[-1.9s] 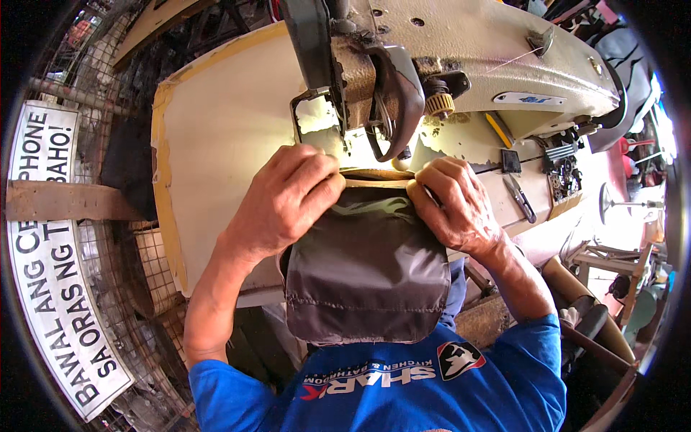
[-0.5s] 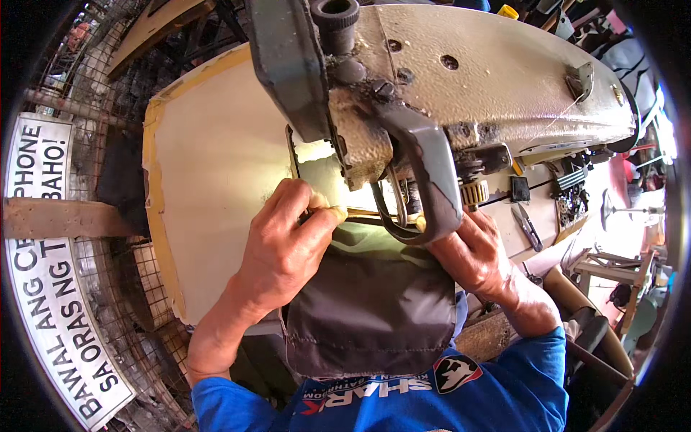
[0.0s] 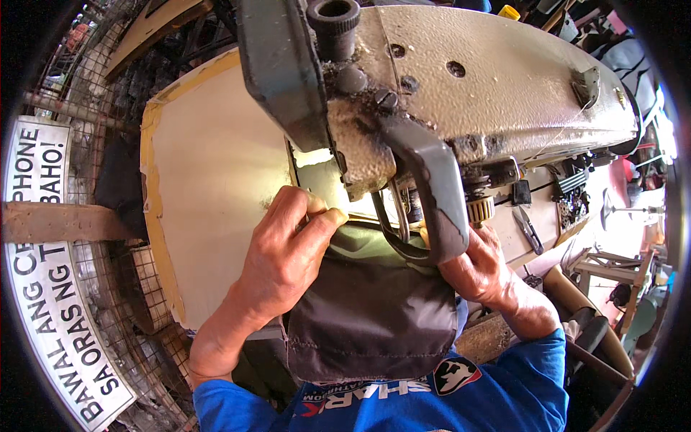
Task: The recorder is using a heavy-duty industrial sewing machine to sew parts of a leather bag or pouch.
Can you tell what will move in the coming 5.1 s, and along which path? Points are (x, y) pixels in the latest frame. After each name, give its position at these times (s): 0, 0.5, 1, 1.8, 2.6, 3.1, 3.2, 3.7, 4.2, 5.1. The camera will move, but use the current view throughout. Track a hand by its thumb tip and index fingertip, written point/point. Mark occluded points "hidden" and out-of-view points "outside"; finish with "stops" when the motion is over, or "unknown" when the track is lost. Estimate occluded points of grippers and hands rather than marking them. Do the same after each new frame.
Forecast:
dark brown leather pouch with fabric lining: (370, 305) (370, 303) (371, 318) (273, 273) stops
left hand: (327, 231)/(338, 216) (323, 229)/(338, 203) (331, 235)/(329, 222) (331, 156)/(348, 137) (329, 177)/(338, 145) (309, 169)/(318, 134) (301, 172)/(308, 139) (317, 198)/(336, 160) (318, 184)/(313, 158) (316, 185)/(340, 145)
right hand: (437, 264)/(433, 236) (439, 268)/(433, 241) (437, 270)/(427, 258) (359, 245)/(348, 232) (356, 246)/(349, 228) (358, 244)/(366, 242) (359, 244)/(367, 242) (361, 244)/(368, 238) (367, 241)/(365, 225) (369, 262)/(358, 227)

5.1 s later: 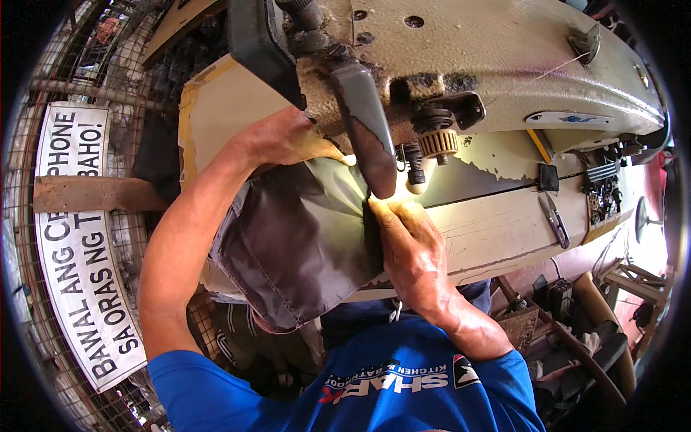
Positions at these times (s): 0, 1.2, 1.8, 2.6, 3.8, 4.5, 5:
dark brown leather pouch with fabric lining: (297, 238) (301, 239) (306, 234) (296, 217) (278, 178) (289, 166) (286, 168)
left hand: (341, 158)/(364, 119) (354, 142)/(375, 107) (363, 123)/(370, 116) (375, 90)/(397, 95) (362, 217)/(367, 183) (375, 231)/(375, 186) (379, 222)/(372, 183)
right hand: (387, 235)/(376, 197) (390, 228)/(378, 199) (397, 216)/(382, 184) (391, 202)/(383, 183) (388, 198)/(382, 187) (395, 159)/(393, 149) (399, 162)/(384, 156)

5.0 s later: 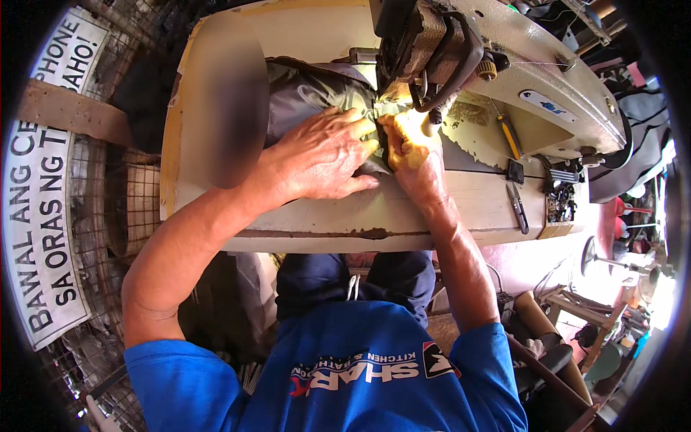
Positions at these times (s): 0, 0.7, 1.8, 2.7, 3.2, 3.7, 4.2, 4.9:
dark brown leather pouch with fabric lining: (294, 108) (289, 137) (293, 111) (294, 95) (287, 98) (287, 93) (298, 102) (351, 56)
left hand: (370, 175)/(370, 139) (367, 112)/(374, 106) (358, 163)/(378, 144) (350, 142)/(373, 132) (361, 150)/(379, 135) (362, 141)/(382, 131) (316, 129)/(329, 86) (329, 102)/(323, 47)
right hand: (396, 128)/(386, 120) (368, 190)/(357, 157) (382, 195)/(380, 180) (376, 188)/(373, 167) (377, 181)/(373, 167) (378, 174)/(374, 160) (380, 161)/(373, 145) (362, 136)/(365, 117)

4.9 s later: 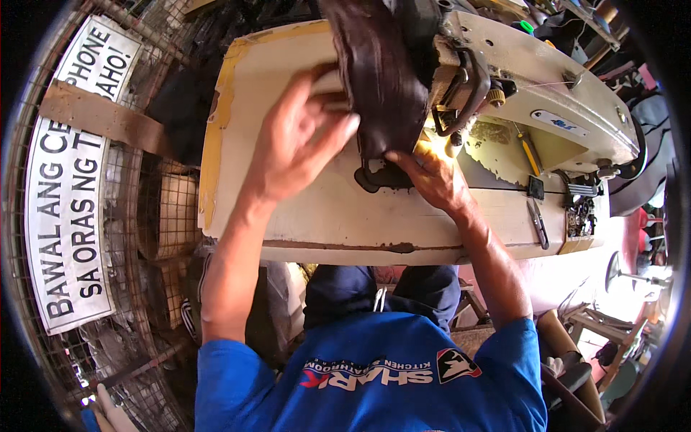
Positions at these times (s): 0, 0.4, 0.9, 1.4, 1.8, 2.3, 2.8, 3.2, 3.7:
dark brown leather pouch with fabric lining: (380, 81) (359, 87) (344, 87) (325, 112) (325, 115) (325, 118) (328, 106) (328, 109) (326, 116)
left hand: (362, 127)/(355, 76) (364, 172)/(364, 151) (422, 207)/(430, 181) (377, 163)/(393, 151) (381, 167)/(401, 154) (391, 167)/(411, 153) (387, 153)/(410, 145) (376, 147)/(394, 136) (383, 153)/(400, 145)
right hand: (391, 156)/(394, 138) (404, 175)/(407, 167) (404, 198)/(404, 186) (402, 215)/(398, 191) (404, 214)/(401, 189) (408, 218)/(403, 188) (407, 200)/(401, 171) stops

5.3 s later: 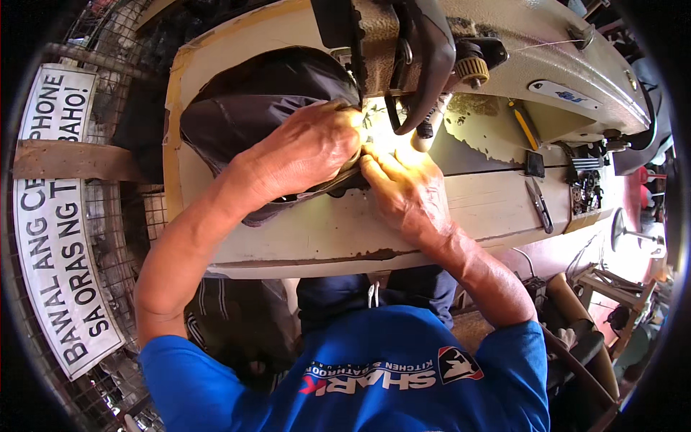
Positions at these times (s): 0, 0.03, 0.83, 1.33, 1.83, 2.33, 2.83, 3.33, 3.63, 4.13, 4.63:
dark brown leather pouch with fabric lining: (265, 119) (264, 119) (259, 123) (260, 124) (258, 127) (258, 134) (255, 136) (255, 140) stops
left hand: (341, 148)/(348, 143) (342, 148)/(349, 143) (352, 146)/(361, 132) (349, 152)/(359, 142) (348, 148)/(356, 139) (349, 157)/(359, 141) (352, 154)/(363, 142) (350, 150)/(359, 138) (349, 156)/(357, 139) (355, 145)/(354, 132) (351, 151)/(353, 144)
right hand: (377, 183)/(368, 162) (377, 182)/(369, 161) (380, 172)/(371, 154) (373, 189)/(371, 174) (367, 190)/(361, 174) (371, 187)/(365, 171) (366, 190)/(363, 173) (371, 182)/(366, 164) (368, 182)/(367, 172) stops

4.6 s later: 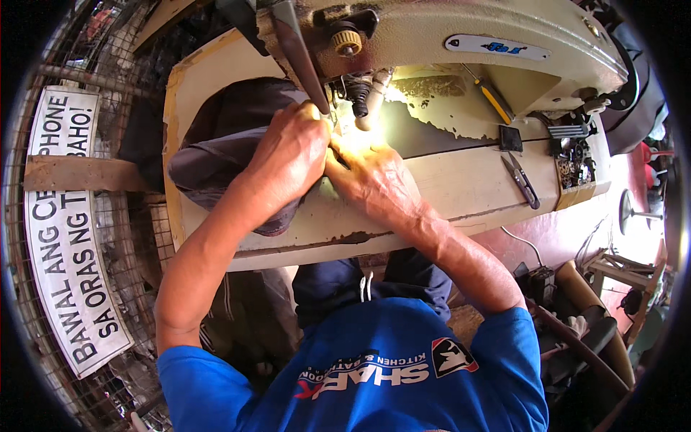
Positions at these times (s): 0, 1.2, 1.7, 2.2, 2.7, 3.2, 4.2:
dark brown leather pouch with fabric lining: (238, 143) (243, 151) (255, 177) (246, 163) (245, 165) (243, 162) (251, 166)
left hand: (321, 144)/(322, 137) (319, 139)/(312, 125) (323, 138)/(316, 134) (337, 142)/(333, 137) (340, 144)/(341, 137) (329, 144)/(328, 136) (348, 147)/(347, 142)
right hand: (340, 170)/(339, 159) (503, 159)/(500, 123) (342, 201)/(334, 188) (342, 200)/(338, 183) (344, 194)/(332, 170) (348, 209)/(346, 193) (357, 205)/(349, 179)

